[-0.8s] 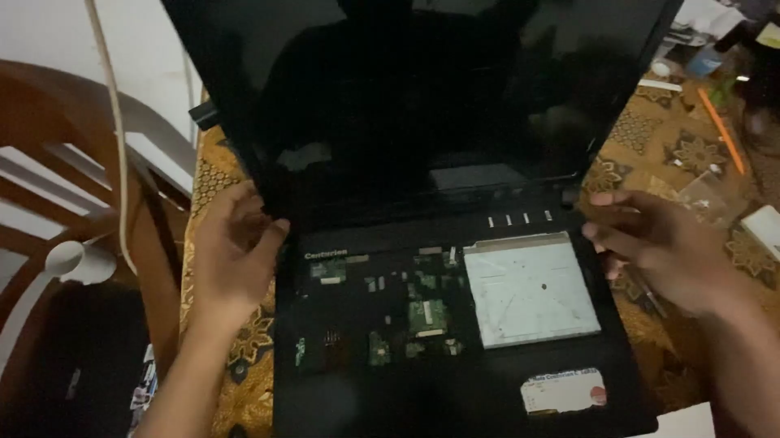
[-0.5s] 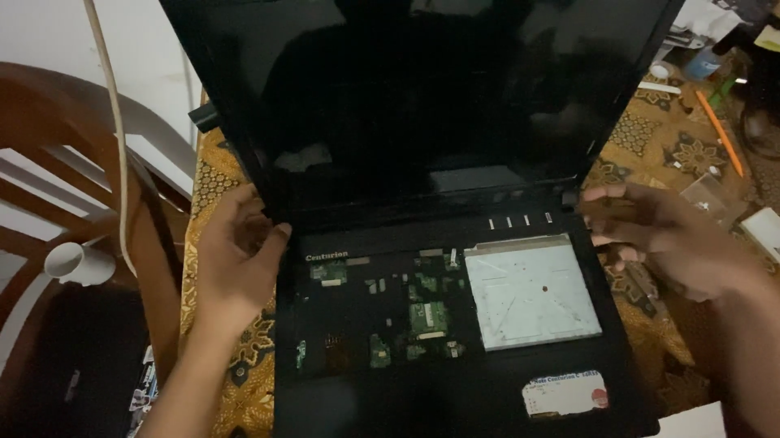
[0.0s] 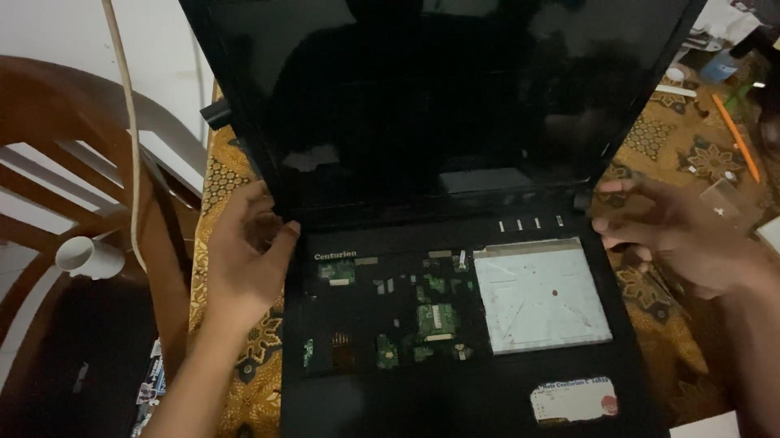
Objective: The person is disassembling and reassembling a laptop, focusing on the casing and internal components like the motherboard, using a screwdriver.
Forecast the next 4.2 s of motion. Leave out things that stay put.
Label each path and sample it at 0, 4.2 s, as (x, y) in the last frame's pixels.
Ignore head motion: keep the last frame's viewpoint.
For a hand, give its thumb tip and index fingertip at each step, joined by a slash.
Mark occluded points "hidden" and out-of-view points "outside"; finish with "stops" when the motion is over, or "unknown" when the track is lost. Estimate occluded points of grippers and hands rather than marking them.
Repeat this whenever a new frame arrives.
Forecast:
black laptop with stickers: (448, 247) (453, 298)
left hand: (293, 221)/(287, 184) outside
right hand: (604, 230)/(595, 193) outside/(577, 375)

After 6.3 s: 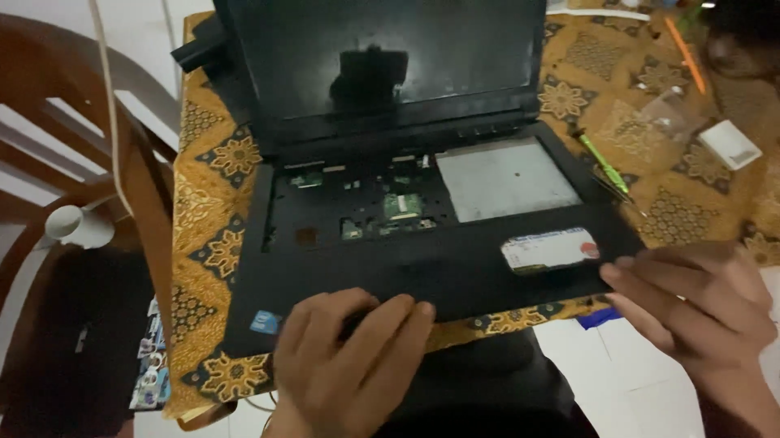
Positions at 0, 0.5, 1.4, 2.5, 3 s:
black laptop with stickers: (408, 176) (412, 168) (427, 165) (410, 174) (404, 167)
left hand: (440, 320)/(438, 312) (538, 293)/(536, 290) (621, 285)/(618, 272) (673, 280)/(650, 290) (586, 277)/(557, 299)
right hand: (611, 291)/(606, 273) (615, 288)/(652, 246) (643, 280)/(666, 243) (633, 261)/(633, 281) (594, 248)/(621, 284)

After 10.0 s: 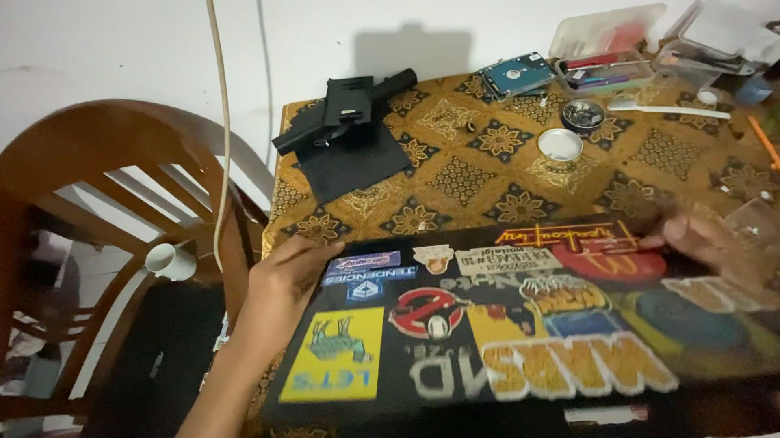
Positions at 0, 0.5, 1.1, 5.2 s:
left hand: (339, 277)/(339, 243) (323, 300)/(330, 259) (346, 316)/(333, 263) outside
right hand: (664, 229)/(637, 245) (649, 270)/(640, 265) (636, 289)/(627, 268) outside/(697, 370)

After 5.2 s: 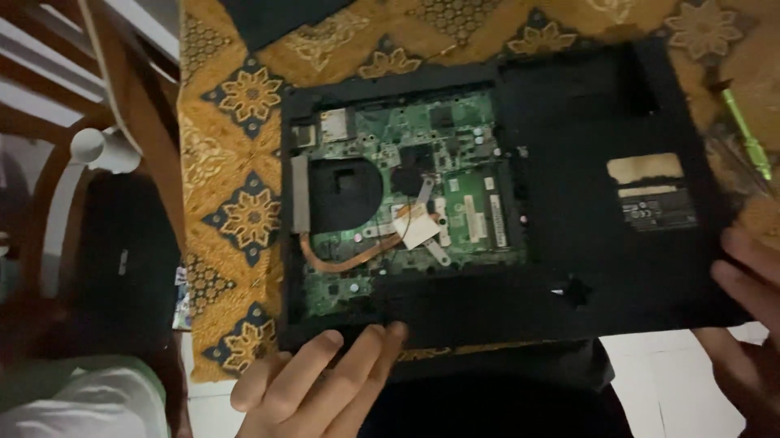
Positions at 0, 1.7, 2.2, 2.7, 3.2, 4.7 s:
black laptop with stickers: (500, 201) (485, 195) (475, 183) (485, 203) (492, 215) (475, 201)
left hand: (404, 354)/(387, 351) (272, 158)/(266, 132) (274, 148)/(267, 115) (373, 87)/(378, 69) (447, 109)/(454, 69) (350, 108)/(306, 132)
right hand: (699, 328)/(727, 257) (554, 157)/(522, 105) (496, 120)/(462, 78) (493, 144)/(471, 68) (521, 179)/(509, 101) (708, 178)/(723, 151)

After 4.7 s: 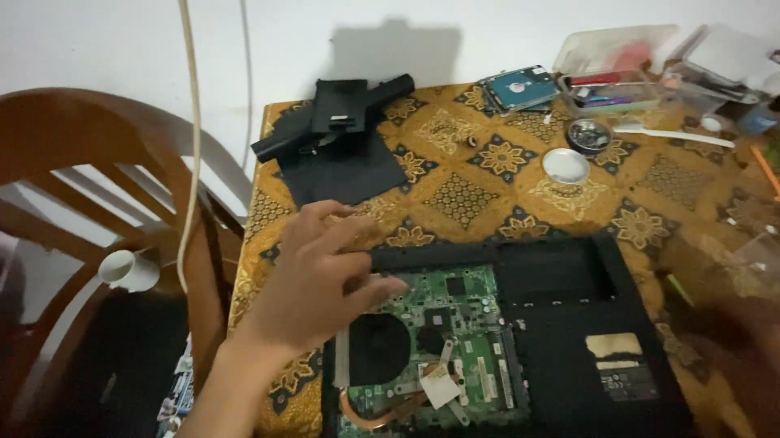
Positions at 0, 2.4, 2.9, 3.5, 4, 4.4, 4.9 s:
green screwdriver: (680, 290) (689, 376) (676, 284) (647, 300) outside outside outside
clear plastic screw box: (759, 255) (598, 343) (565, 355) stops
small white tray: hidden hidden hidden hidden outside outside (738, 280)
left hand: (404, 286)/(360, 294) (441, 326)/(432, 320) (455, 332)/(446, 326) (430, 350)/(442, 322) (432, 306)/(427, 303) (410, 307)/(406, 297) (413, 303)/(410, 298)
right hand: (685, 337)/(690, 314) (622, 377)/(634, 355) (688, 328)/(654, 280) (616, 324)/(629, 354) outside outside (769, 317)/(772, 282)

